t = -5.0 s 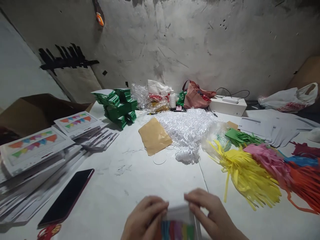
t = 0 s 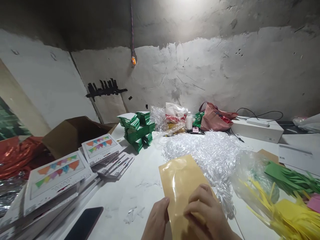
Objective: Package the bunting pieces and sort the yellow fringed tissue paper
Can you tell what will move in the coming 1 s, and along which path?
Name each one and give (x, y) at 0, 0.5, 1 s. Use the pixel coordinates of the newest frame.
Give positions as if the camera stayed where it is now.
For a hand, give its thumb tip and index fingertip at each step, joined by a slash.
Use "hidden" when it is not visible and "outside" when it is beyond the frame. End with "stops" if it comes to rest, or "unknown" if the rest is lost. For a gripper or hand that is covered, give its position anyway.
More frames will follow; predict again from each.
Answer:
glossy tan sticker sheet: (189, 195) (171, 186) (170, 182)
left hand: (170, 196)/(173, 211) (152, 175)/(150, 176) (195, 224)/(193, 217)
right hand: (191, 209)/(188, 216) (199, 198)/(202, 199) (209, 212)/(204, 197)

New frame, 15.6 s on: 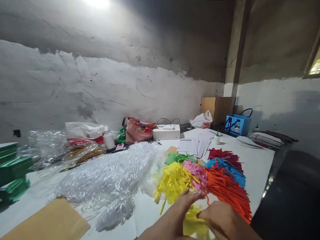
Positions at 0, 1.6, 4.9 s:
yellow fringed tissue sheet: (195, 223) outside (176, 182)
left hand: outside/(198, 195) outside outside/(124, 234)

